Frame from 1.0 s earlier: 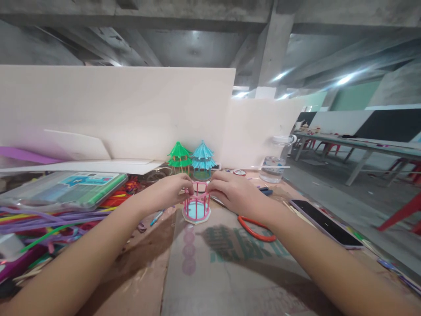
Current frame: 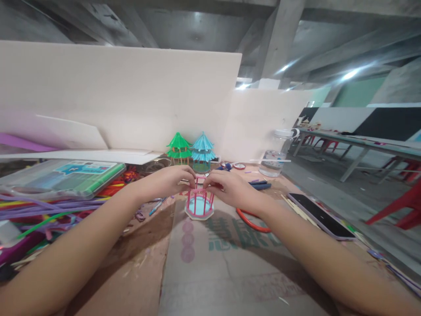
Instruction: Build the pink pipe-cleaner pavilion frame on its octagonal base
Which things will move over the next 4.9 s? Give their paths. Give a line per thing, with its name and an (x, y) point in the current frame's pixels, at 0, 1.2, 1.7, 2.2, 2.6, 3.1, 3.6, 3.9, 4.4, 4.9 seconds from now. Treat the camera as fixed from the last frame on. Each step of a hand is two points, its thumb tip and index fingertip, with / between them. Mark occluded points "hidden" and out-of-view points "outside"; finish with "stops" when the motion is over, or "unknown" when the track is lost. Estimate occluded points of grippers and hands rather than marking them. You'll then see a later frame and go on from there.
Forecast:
clear plastic marker case: (67, 178) (67, 178) (67, 178) (67, 178) (67, 178) (67, 178) (60, 184) (60, 184) (68, 168) (108, 155)
stack of white foam sheets: (82, 155) (82, 155) (82, 155) (82, 155) (82, 155) (82, 155) (64, 156) (69, 160) (80, 136) (76, 132)
purple sheet: (20, 142) (20, 142) (20, 142) (20, 142) (20, 142) (20, 142) (20, 142) (20, 142) outside outside
left hand: (193, 187)/(194, 192) (197, 188)/(198, 192) (197, 189)/(198, 192) (196, 187)/(197, 189) (168, 168)/(168, 173) (73, 189)/(74, 197) (45, 211)/(65, 193) (47, 213)/(50, 212) (66, 170)/(74, 165) (102, 155)/(106, 154)
right hand: (207, 187)/(204, 192) (208, 190)/(205, 193) (206, 190)/(206, 195) (207, 185)/(202, 188) (207, 174)/(204, 169) (134, 172)/(131, 159) (124, 157)/(125, 157) (125, 163)/(117, 158) (138, 133)/(134, 124) (142, 132)/(140, 129)

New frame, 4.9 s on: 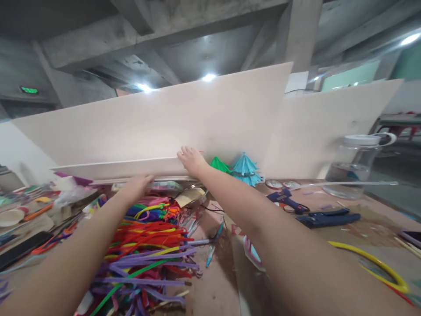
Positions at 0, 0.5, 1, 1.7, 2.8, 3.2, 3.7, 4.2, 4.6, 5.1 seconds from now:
clear plastic marker case: (155, 187) (154, 194) (143, 195) stops
stack of white foam sheets: (128, 169) (123, 181) (142, 185) stops
purple sheet: (74, 179) (73, 179) (131, 213) stops
pink pipe cleaner: hidden hidden (258, 197) (290, 229) (276, 226) (273, 226) (274, 227) stops
left hand: (150, 188)/(153, 186) (146, 202)/(148, 199) (246, 195)/(243, 199) (296, 242)/(285, 247) (262, 226)/(264, 230) (261, 226)/(263, 229) (263, 227)/(263, 228) (265, 226)/(268, 226) (271, 231)/(273, 232) (269, 231)/(272, 232)
right hand: (183, 160)/(180, 156) (179, 173)/(183, 166) (272, 198)/(255, 193) (308, 245)/(294, 241) (298, 227)/(291, 232) (288, 229)/(284, 235) (294, 232)/(288, 238) (293, 232)/(288, 240) stops

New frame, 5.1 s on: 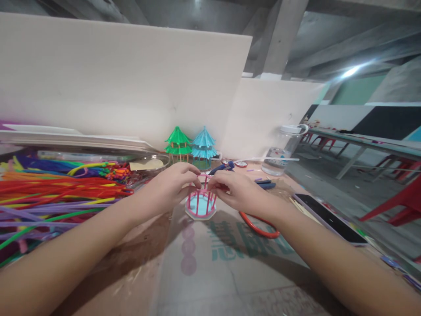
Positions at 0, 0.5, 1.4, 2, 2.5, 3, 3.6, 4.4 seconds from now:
left hand: (197, 187)/(201, 189) (193, 181)/(198, 182) (195, 183)/(200, 185) (171, 194)/(168, 199) (177, 174)/(179, 173) (166, 189)/(167, 195) (116, 227)/(121, 233) (248, 165)/(256, 165)

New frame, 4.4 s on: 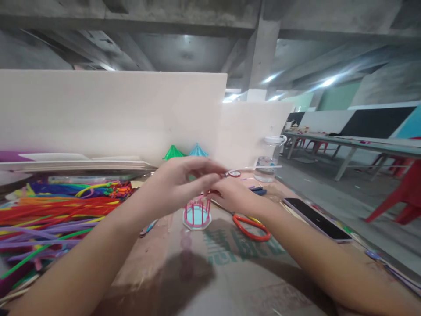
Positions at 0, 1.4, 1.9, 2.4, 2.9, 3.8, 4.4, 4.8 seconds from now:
left hand: (222, 178)/(231, 177) (192, 200)/(196, 201) (194, 198)/(194, 202) stops

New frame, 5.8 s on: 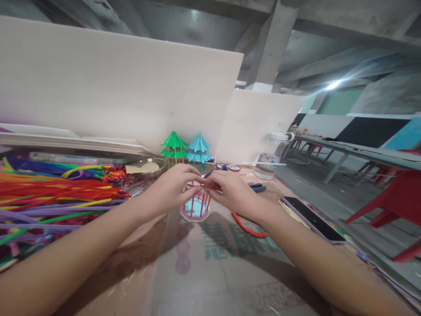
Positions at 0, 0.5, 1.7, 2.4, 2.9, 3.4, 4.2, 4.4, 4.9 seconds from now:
pink pipe cleaner: (202, 184) (207, 178) (204, 151) (199, 141) (198, 153) (210, 171) hidden hidden hidden
scissors with orange and yellow handles: (243, 221) (243, 221) (238, 213) (236, 212) (202, 196) (217, 192) (233, 188) (241, 188) (238, 213)
left hand: (201, 186)/(205, 185) (203, 180)/(209, 183) (195, 156)/(189, 163) (183, 148)/(179, 157) (187, 157)/(182, 165) (195, 179)/(196, 183) (195, 170)/(193, 176) (189, 160)/(184, 166) (185, 161)/(179, 166)
right hand: (206, 188)/(204, 190) (209, 178)/(212, 182) (248, 221)/(237, 206) (232, 219)/(225, 199) (215, 205)/(195, 189) unknown

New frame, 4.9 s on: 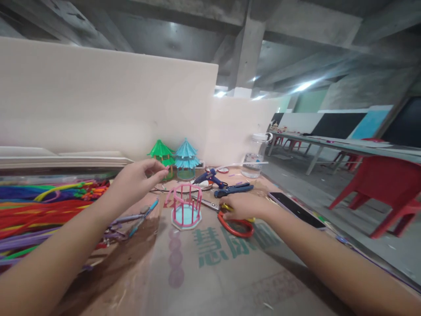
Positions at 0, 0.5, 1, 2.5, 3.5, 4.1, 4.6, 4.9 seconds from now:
short pink pipe-cleaner piece: (167, 169) (163, 172) (160, 171) (176, 178) (183, 195) stops
blue hot glue gun: (209, 177) (209, 177) (209, 177) (209, 172) (217, 190) stops
left hand: (171, 172)/(166, 177) (166, 174)/(162, 180) (161, 173)/(159, 180) (176, 178)/(171, 187) (180, 196)/(179, 196) (184, 198)/(181, 201) stops
right hand: (225, 215)/(222, 211) (196, 183)/(190, 183) unknown

